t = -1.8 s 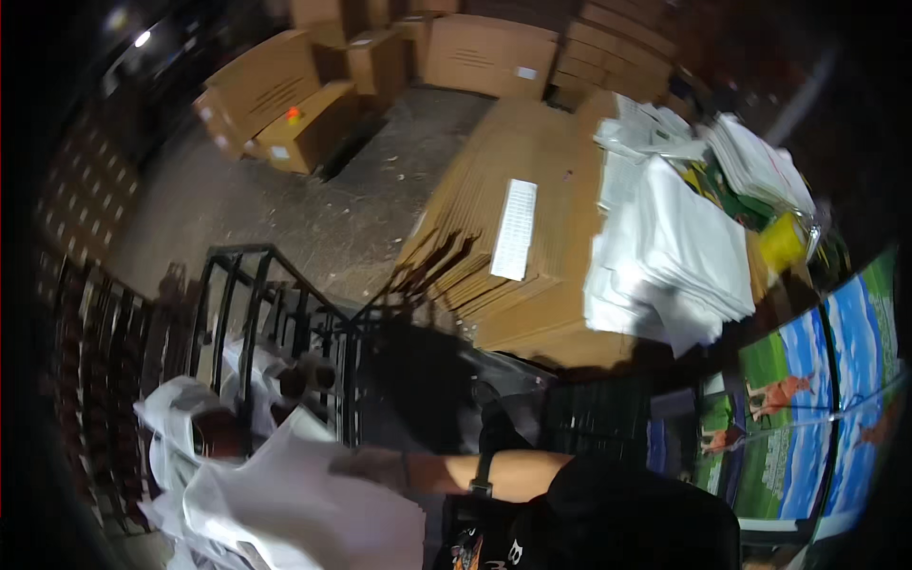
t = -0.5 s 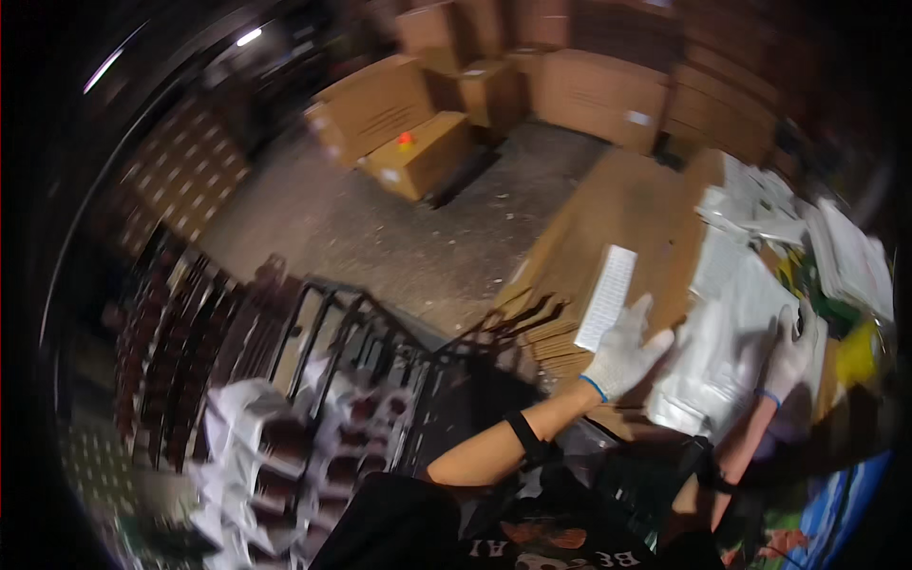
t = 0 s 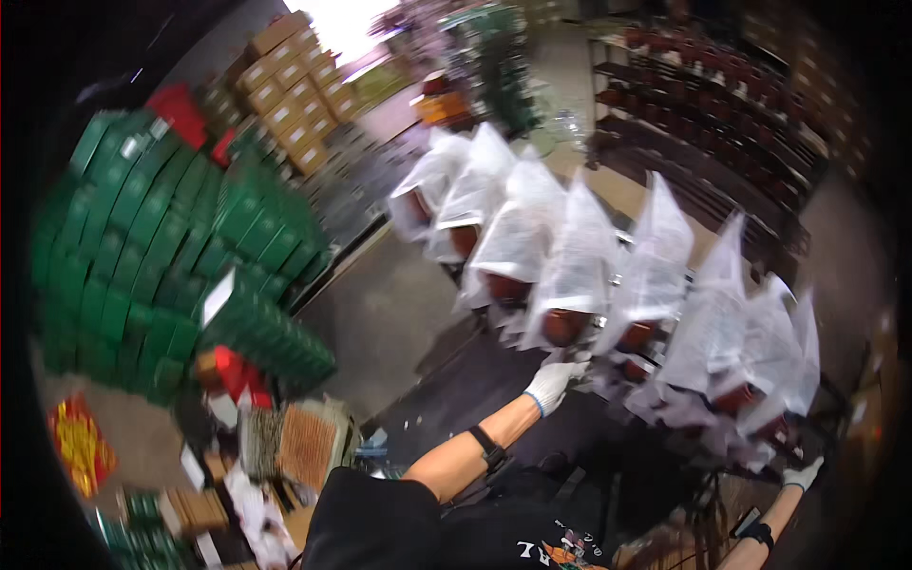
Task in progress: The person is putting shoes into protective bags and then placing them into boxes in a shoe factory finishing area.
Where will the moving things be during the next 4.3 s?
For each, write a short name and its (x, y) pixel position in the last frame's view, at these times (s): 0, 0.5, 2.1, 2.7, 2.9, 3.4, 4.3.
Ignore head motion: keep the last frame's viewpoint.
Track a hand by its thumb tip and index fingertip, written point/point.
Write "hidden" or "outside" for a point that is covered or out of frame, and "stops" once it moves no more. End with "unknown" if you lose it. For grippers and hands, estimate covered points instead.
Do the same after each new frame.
black metal shoe rack: (606, 335) (547, 309) (591, 356) (578, 346) stops
stack of nested green shoe boxes: (271, 335) (271, 335) hidden (384, 284) (342, 294) (389, 320) (389, 324)
green shoe box 1: (225, 302) (225, 302) hidden (363, 189) (325, 221) (372, 255) (391, 481)
green shoe box 2: hidden hidden hidden (364, 267) (319, 286) (329, 288) (355, 294)
pair of bagged brown shoes 1: (777, 370) (777, 370) (777, 370) (777, 370) (777, 370) (777, 370) outside
left hand: (581, 373)/(584, 353) (565, 336)/(567, 336) (506, 278)/(524, 271) (337, 364)/(341, 366) (352, 327)/(357, 329) (365, 315)/(363, 304) (406, 451)/(409, 451)
right hand: (821, 452)/(806, 447) (711, 257)/(699, 265) outside (380, 327)/(389, 300) (317, 250)/(336, 234) (425, 298)/(444, 281) outside

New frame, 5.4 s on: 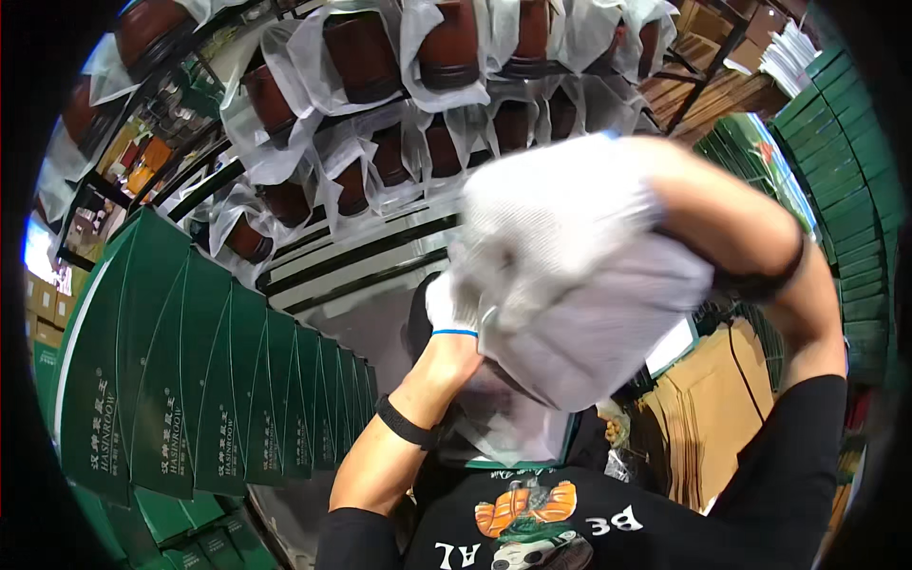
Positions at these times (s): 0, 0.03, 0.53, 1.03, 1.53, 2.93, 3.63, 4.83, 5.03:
green shoe box 1: (506, 420) (502, 419) (502, 377) (508, 370) (502, 373) (502, 391) (519, 386) (683, 33) outside
kangaroo print box lid 1: hidden hidden (637, 265) (637, 265) (640, 267) (505, 381) (527, 387) (682, 30) outside
pair of bagged brown shoes 1: (577, 328) (552, 340) (515, 357) (512, 367) (510, 375) hidden hidden hidden hidden
left hand: (501, 283)/(500, 267) (489, 280)/(489, 266) (480, 376)/(460, 323) (522, 459)/(518, 442) (543, 340)/(553, 283) (473, 448)/(439, 399) (459, 327)/(457, 296) (666, 83)/outside outside
right hand: (551, 318)/(550, 294) (522, 343)/(514, 322) (535, 324)/(518, 239) (506, 324)/(520, 283) (604, 267)/(619, 248) (548, 415)/(569, 353) (581, 319)/(566, 293) (770, 118)/(745, 94) unknown

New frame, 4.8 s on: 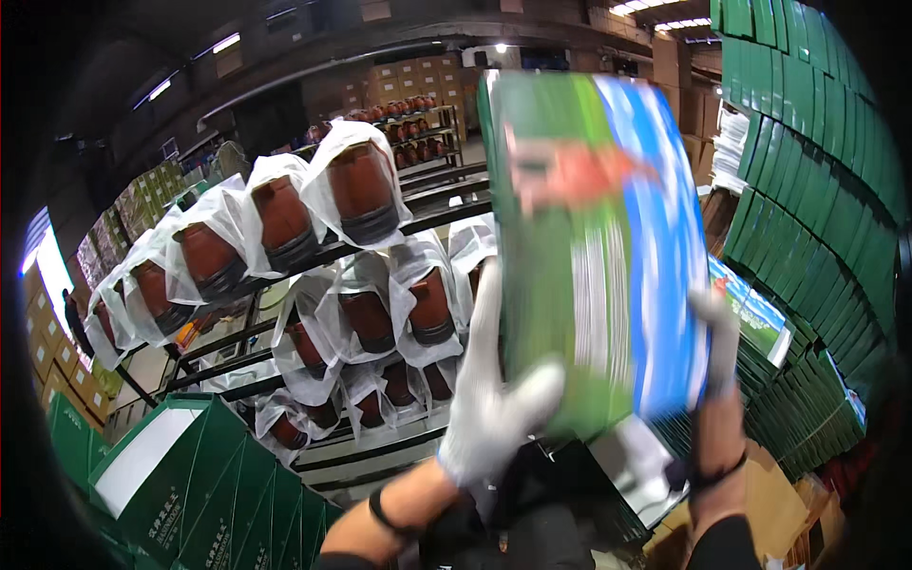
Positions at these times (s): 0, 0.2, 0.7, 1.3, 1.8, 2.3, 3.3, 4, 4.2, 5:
green shoe box 1: (591, 264) (570, 152) (577, 165) stops
green shoe box 2: (160, 470) (160, 470) (156, 468) (367, 461) (484, 559) (502, 548) (486, 551) (461, 553) (474, 544) (570, 93)
kangaroo print box lid 1: (598, 249) (556, 105) (564, 113) (564, 113) (564, 113) (564, 113) (564, 113) (564, 113) (564, 113) hidden
kangaroo print box lid 2: (633, 465) (633, 465) (633, 465) (633, 465) hidden hidden (508, 532) (462, 546) (476, 538) (569, 55)
pair of bagged brown shoes 2: (321, 199) (321, 199) (317, 180) (459, 239) (498, 498) (509, 531) hidden hidden hidden hidden
left hand: (550, 352)/(490, 249) (561, 107)/(534, 101) (206, 471)/(169, 420) (364, 558)/(373, 549) (419, 509)/(434, 497) (469, 496)/(451, 485) outside/(416, 557) (413, 523)/(402, 490) (424, 504)/(419, 484) (577, 72)/(550, 74)
right hand: (686, 295)/(669, 274) (661, 109)/(634, 113) (245, 194)/(278, 159) (521, 180)/(534, 190) (552, 546)/(573, 524) (468, 530)/(474, 505) (580, 550)/(582, 521) (486, 501)/(481, 474) (502, 499)/(511, 459) (665, 48)/(668, 68)

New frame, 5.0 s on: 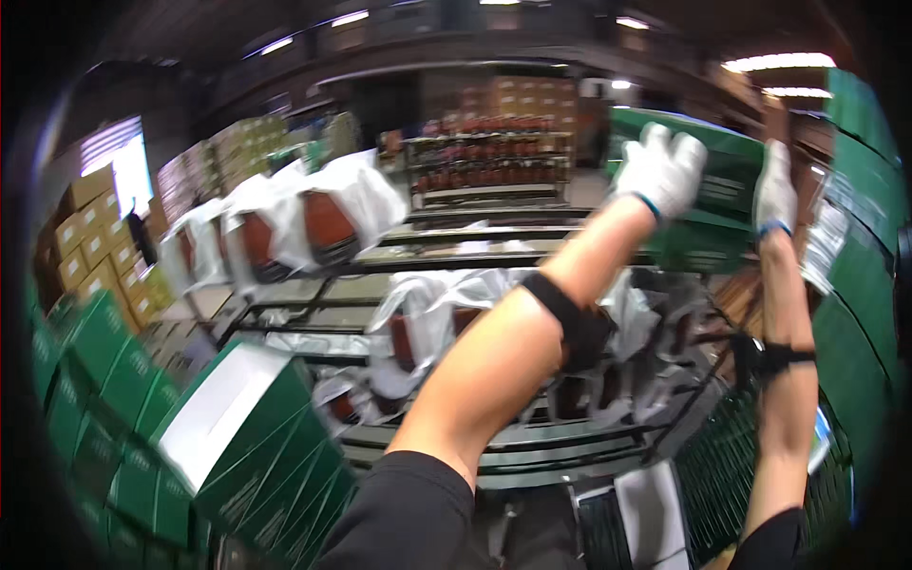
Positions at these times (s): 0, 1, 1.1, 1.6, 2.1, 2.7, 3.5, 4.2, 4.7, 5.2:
green shoe box 2: (691, 178) hidden hidden hidden hidden hidden hidden (663, 151) stops
green shoe box 3: (235, 420) (477, 538) (478, 565) outside outside outside (503, 565) outside (736, 277) (636, 86)
kangaroo print box lid 3: (643, 518) (643, 518) (643, 518) (643, 518) (643, 518) (643, 518) (675, 489) outside (742, 262) (638, 47)
pair of bagged brown shoes 3: (306, 221) (584, 244) (616, 333) (555, 562) (549, 555) outside (512, 566) hidden hidden hidden
left hand: (698, 157)/(671, 149) (412, 567)/(428, 565) outside (507, 511)/(488, 509) (509, 499)/(509, 486) (480, 516)/(473, 499) (480, 564)/(473, 528) (453, 534)/(457, 508) (651, 393)/(623, 243) (652, 211)/(621, 116)
right hand: (772, 141)/(769, 157) (653, 261)/(651, 223) (627, 363)/(632, 335) (583, 557)/(603, 540) (504, 549)/(508, 536) (524, 545)/(538, 521) (676, 545)/(664, 540) (526, 542)/(550, 498) (802, 354)/(781, 315) (731, 122)/(735, 106)

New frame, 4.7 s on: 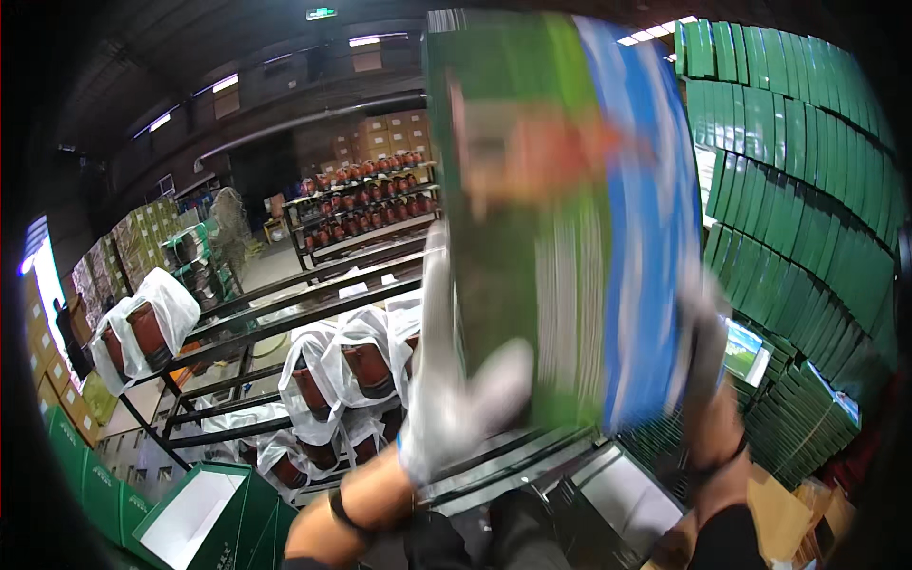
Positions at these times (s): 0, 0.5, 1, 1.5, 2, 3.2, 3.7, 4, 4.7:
green shoe box 3: (563, 235) (461, 100) hidden hidden hidden hidden hidden hidden hidden
green shoe box 4: (197, 516) (197, 516) (201, 529) (146, 462) outside (470, 554) outside outside outside
kangaroo print box lid 3: (570, 221) (451, 64) hidden hidden hidden hidden hidden hidden hidden
kangaroo print box lid 4: (627, 499) hidden hidden hidden hidden (638, 499) (613, 461) outside (491, 568)
pair of bagged brown shoes 4: (142, 331) (142, 331) (141, 333) (183, 301) (478, 529) (497, 554) (502, 567) hidden hidden
left hand: (512, 361)/(436, 239) (472, 205)/(430, 134) (240, 535)/(233, 525) (170, 508)/(168, 505) (386, 525)/(425, 519) (495, 525)/(471, 487) (489, 537)/(470, 508) outside (436, 533)/(436, 521)
right hand: (680, 283)/(646, 256) (566, 101)/(571, 86) (108, 343)/(108, 329) (164, 260)/(184, 260) outside/(537, 563) (622, 551)/(629, 513) (649, 473)/(624, 478) outside/(559, 558) (508, 514)/(517, 477)

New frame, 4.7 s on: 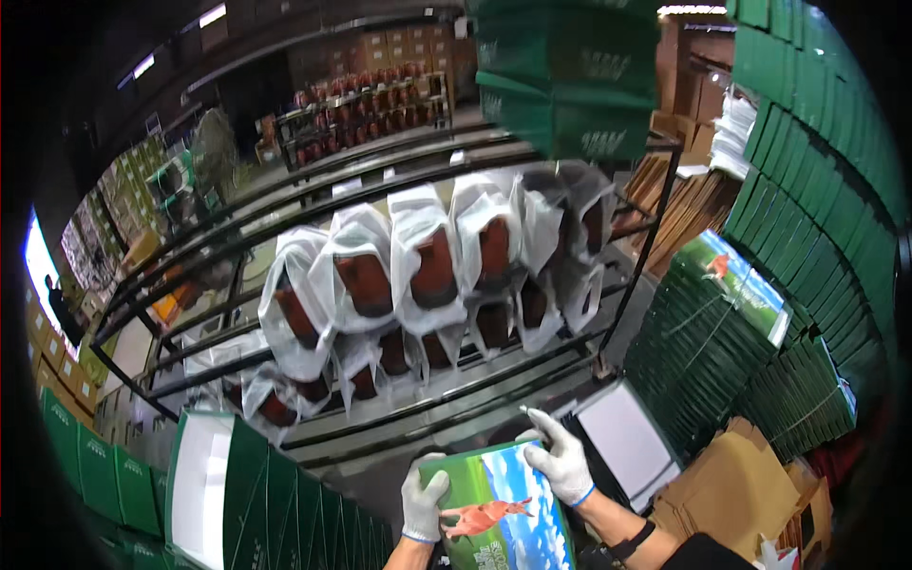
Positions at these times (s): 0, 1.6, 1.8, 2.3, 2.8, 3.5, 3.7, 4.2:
green shoe box 5: (211, 487) (188, 421) (461, 497) (494, 529) (491, 512) (505, 524) (509, 526) (459, 513)
kangaroo print box lid 5: (627, 442) (627, 442) (627, 442) (624, 438) (621, 434) (507, 517) (509, 520) (459, 511)
pair of bagged brown shoes 5: (567, 214) (560, 202) (579, 266) (513, 495) (509, 497) hidden hidden hidden
left hand: (444, 477)/(442, 463) (242, 491)/(237, 473) (401, 539)/(418, 534) (467, 468)/(447, 456) (496, 472)/(485, 438) outside/(448, 540) (471, 529)/(432, 496) (400, 461)/(396, 450)
right hand: (523, 456)/(531, 414) (565, 202)/(577, 199) (630, 262)/(628, 255) (540, 486)/(537, 462) (603, 431)/(613, 421) (550, 549)/(566, 507) (546, 527)/(550, 477) (518, 531)/(510, 472)

